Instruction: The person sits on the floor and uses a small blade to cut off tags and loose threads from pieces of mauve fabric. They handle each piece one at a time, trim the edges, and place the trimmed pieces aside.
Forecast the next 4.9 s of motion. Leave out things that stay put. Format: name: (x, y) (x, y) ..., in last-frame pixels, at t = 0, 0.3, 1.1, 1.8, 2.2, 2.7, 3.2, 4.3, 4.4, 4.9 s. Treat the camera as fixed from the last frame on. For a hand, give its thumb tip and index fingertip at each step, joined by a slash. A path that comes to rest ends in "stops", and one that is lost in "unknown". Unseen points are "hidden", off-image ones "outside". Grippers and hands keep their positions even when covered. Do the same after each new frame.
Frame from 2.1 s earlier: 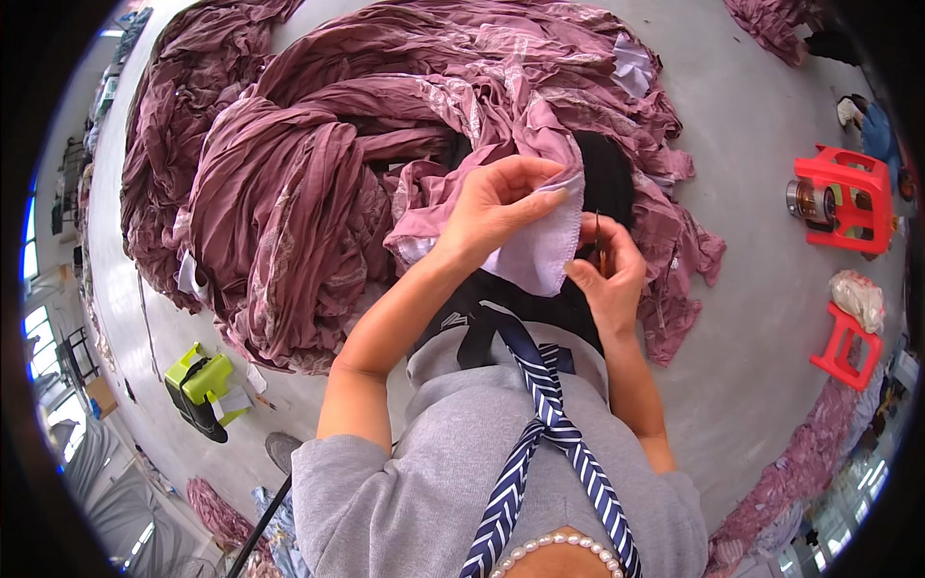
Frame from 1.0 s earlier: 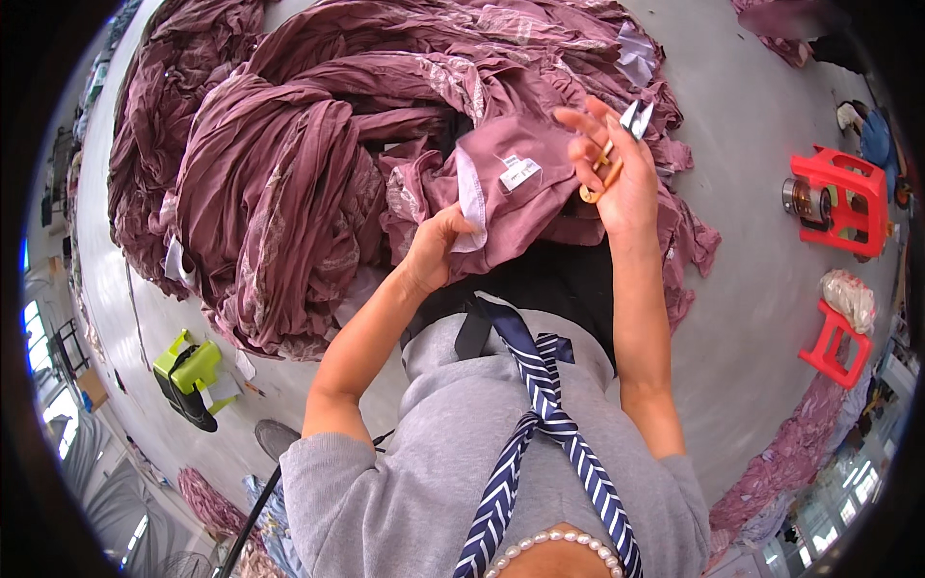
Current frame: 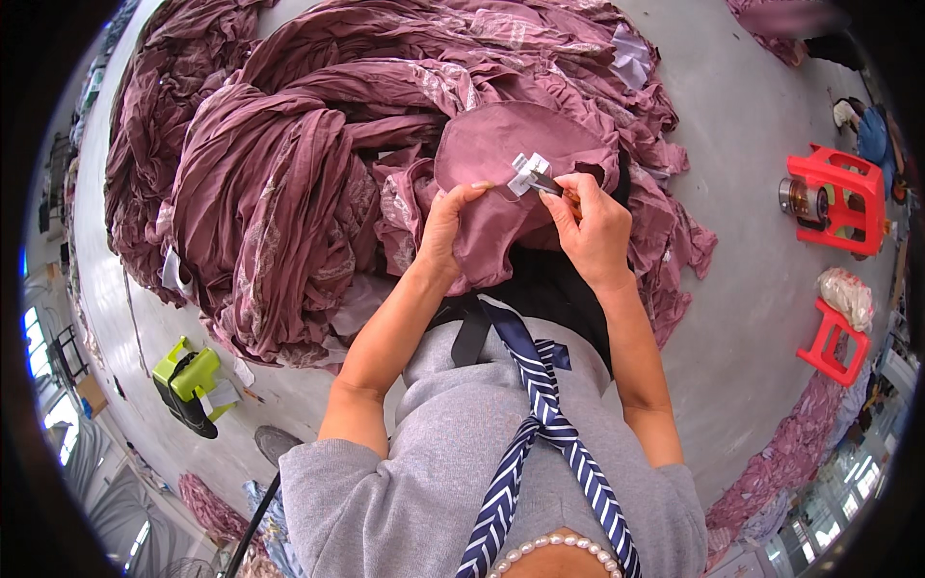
thread snips with orange handle: (551, 188) (545, 185) (554, 197) (547, 204) (582, 180) (563, 184) (565, 190) (618, 148) (607, 138) (517, 326)
left hand: (475, 188)/(490, 183) (479, 190)/(493, 186) (472, 186)/(489, 182) (476, 188)/(491, 181) (467, 193)/(495, 185) (459, 208)/(480, 202) (461, 221)/(470, 224) (452, 215)/(468, 197) (464, 248)/(479, 213) (507, 229)/(510, 188)
right hand: (548, 195)/(564, 184) (542, 196)/(560, 187) (552, 208)/(568, 191) (543, 213)/(562, 200) (571, 185)/(587, 175) (561, 191)/(575, 183) (560, 192)/(571, 186) (605, 142)/(604, 148) (594, 129)/(590, 142) (502, 348)/(493, 335)

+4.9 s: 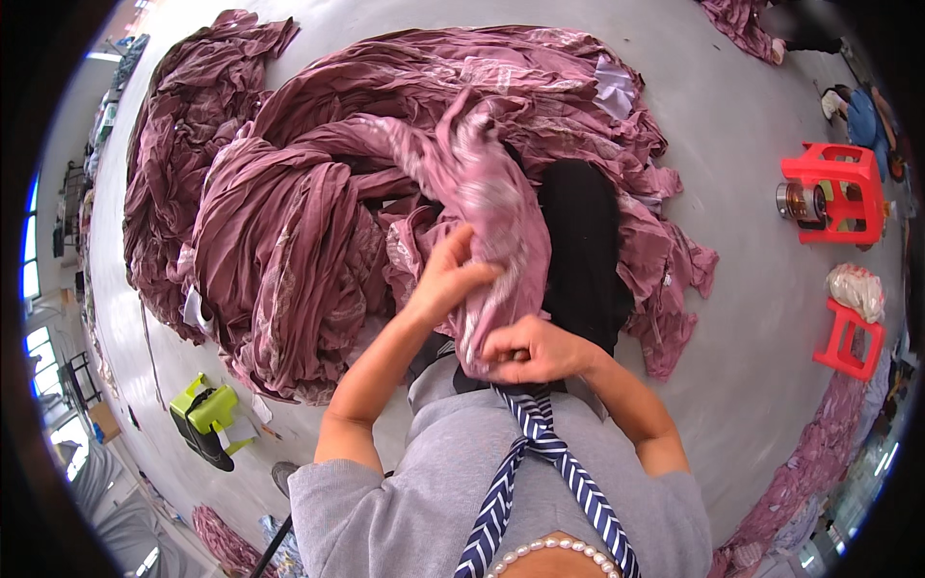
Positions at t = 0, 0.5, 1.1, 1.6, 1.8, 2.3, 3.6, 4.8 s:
thread snips with orange handle: (512, 355) hidden hidden (603, 288) (584, 270) (548, 259) (550, 266) (606, 240)
mauve garment with white tag and lilac collar: (488, 231) (464, 263) (466, 240) (498, 238) (487, 242) (454, 255) (454, 251) (472, 267)
left hand: (498, 267)/(500, 229) (437, 358)/(460, 331) (538, 244)/(549, 196) (513, 177)/(520, 172) (482, 274)/(489, 257) (495, 305)/(489, 303) (501, 255)/(495, 247) (497, 232)/(508, 258)
right hand: (498, 376)/(490, 365) (497, 201)/(513, 187) (490, 303)/(488, 289) (578, 274)/(583, 285) (586, 244)/(565, 258) (515, 266)/(526, 265) (531, 270)/(543, 254) (577, 241)/(577, 251)

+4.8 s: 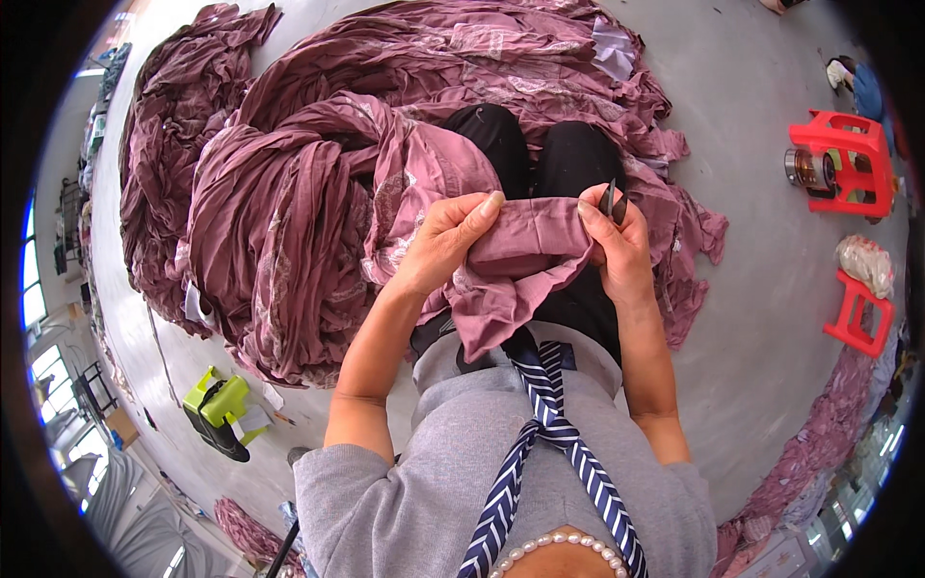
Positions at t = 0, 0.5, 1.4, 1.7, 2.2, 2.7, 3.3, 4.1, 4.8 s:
thread snips with orange handle: (613, 205) (586, 232) (594, 219) (573, 222) (569, 220) (720, 166) (647, 179) (676, 121) (733, 245)
mauve garment with white tag and lilac collar: (470, 238) (459, 228) (461, 223) (459, 221) (459, 220) (377, 224) (377, 201) (265, 247) (250, 238)
left hand: (495, 200)/(509, 227) (496, 194)/(527, 222) (495, 192)/(530, 216) (501, 198)/(531, 219) (503, 201)/(533, 222) (150, 312)/(151, 302) (416, 213)/(399, 181) (210, 285)/(195, 259) (334, 157)/(329, 128)
right hand: (582, 207)/(582, 218) (545, 236)/(564, 199) (564, 225)/(590, 199) (561, 231)/(581, 207) (560, 229)/(581, 208) (716, 160)/(711, 153) (641, 172)/(642, 174) (662, 105)/(647, 130) (738, 217)/(701, 234)

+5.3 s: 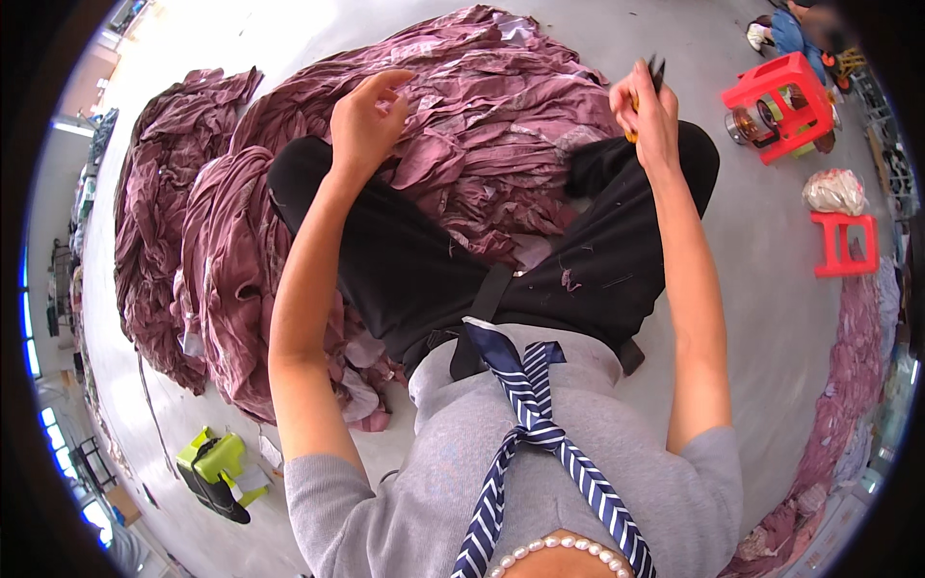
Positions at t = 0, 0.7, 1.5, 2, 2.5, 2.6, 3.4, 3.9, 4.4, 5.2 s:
thread snips with orange handle: (649, 90) (573, 92) (462, 127) (458, 135) (451, 117) (450, 118) (440, 142) (428, 145) (441, 145) (410, 159)
mauve printed garment: (484, 210) (459, 216) (437, 185) (436, 183) (434, 182) (434, 184) (426, 193) stops
left hand: (402, 98)/(407, 76) (458, 182)/(449, 181) (410, 160)/(415, 163) (403, 164)/(394, 167) (392, 166)/(408, 167) (396, 162)/(410, 164) (390, 154)/(407, 157) (394, 153)/(411, 159) (384, 170)/(379, 164) (393, 161)/(382, 167)
right hand: (639, 61)/(621, 97) (560, 72)/(556, 111) (433, 146)/(433, 148) (428, 152)/(433, 150) (431, 132)/(433, 140) (430, 131)/(432, 139) (430, 147)/(439, 138) (425, 146)/(434, 138) (433, 154)/(430, 143) (390, 172)/(384, 155)

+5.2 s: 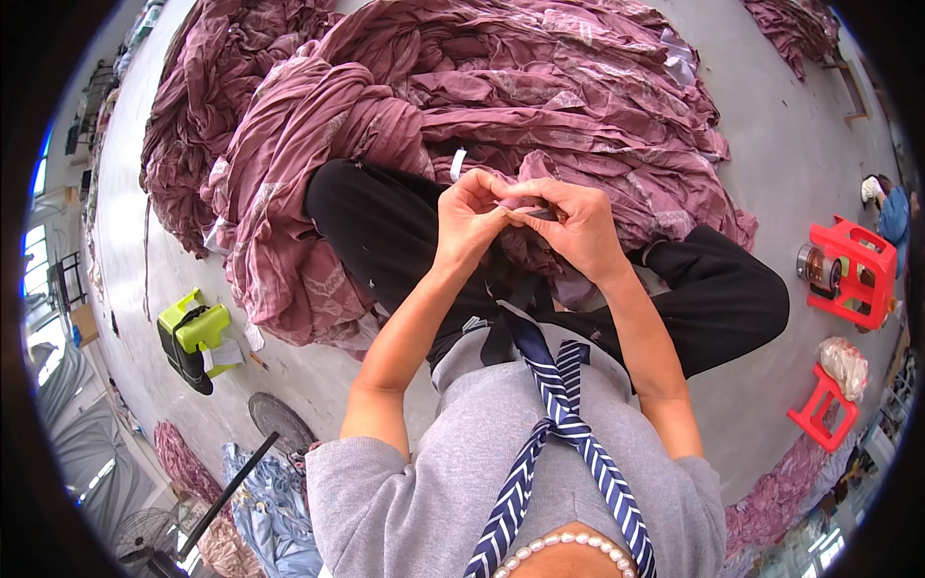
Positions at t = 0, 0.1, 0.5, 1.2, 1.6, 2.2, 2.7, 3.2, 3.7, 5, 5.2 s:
thread snips with orange handle: (541, 214) (543, 213) (572, 189) (547, 210) (601, 190) (624, 161) (613, 187) (599, 218) (672, 214) (613, 249) (633, 246)
mauve printed garment: (523, 210) (523, 211) (525, 207) (524, 204) (524, 192) (323, 147) (332, 141) hidden hidden hidden hidden
mauve garment with white tag: hidden hidden hidden hidden hidden (601, 146) (594, 146) (624, 188) (589, 204) (611, 218) (628, 217)
left hand: (520, 200)/(506, 197) (521, 202)/(506, 198) (517, 200)/(514, 190) (518, 205)/(522, 185) (472, 179)/(475, 161) (204, 198)/(206, 190) (273, 335)/(270, 329) (533, 228)/(547, 166) (497, 232)/(497, 222) (618, 229)/(591, 238) (631, 216)/(614, 229)
right hand: (514, 216)/(516, 192) (516, 214)/(517, 198) (537, 191)/(541, 190) (539, 211)/(554, 201) (599, 181)/(603, 177) (627, 155)/(622, 161) (622, 148)/(625, 133) (597, 217)/(606, 198) (661, 207)/(677, 207) (611, 260)/(612, 253) (629, 258)/(632, 253)

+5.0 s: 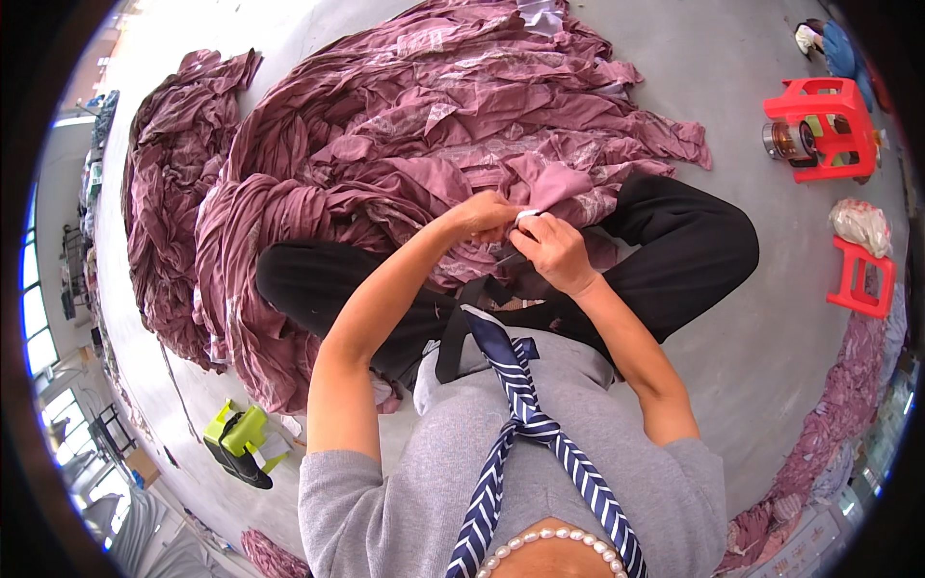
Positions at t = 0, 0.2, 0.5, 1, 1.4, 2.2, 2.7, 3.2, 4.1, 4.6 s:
thread snips with orange handle: (520, 231) (534, 221) (520, 213) (469, 206) (469, 194) (526, 161) (552, 217) (520, 213) (517, 201) (537, 176)
mauve garment with white tag: (513, 202) (523, 195) (485, 169) (412, 201) (442, 221) (440, 242) (446, 237) stops
left hand: (528, 209)/(507, 228) (527, 192)/(519, 212) (443, 159)/(457, 153) (344, 161)/(369, 143) (399, 171)/(429, 164) (451, 243)/(466, 228) (437, 212)/(460, 205) (447, 215)/(465, 211) (465, 236)/(479, 217) (460, 236)/(475, 217)
right hand: (525, 242)/(519, 236) (537, 233)/(535, 227) (511, 194)/(516, 181) (459, 219)/(471, 178) (457, 195)/(460, 190) (510, 165)/(510, 151) (540, 214)/(555, 188) (511, 223)/(528, 207) (514, 209)/(527, 196) (521, 189)/(532, 172)

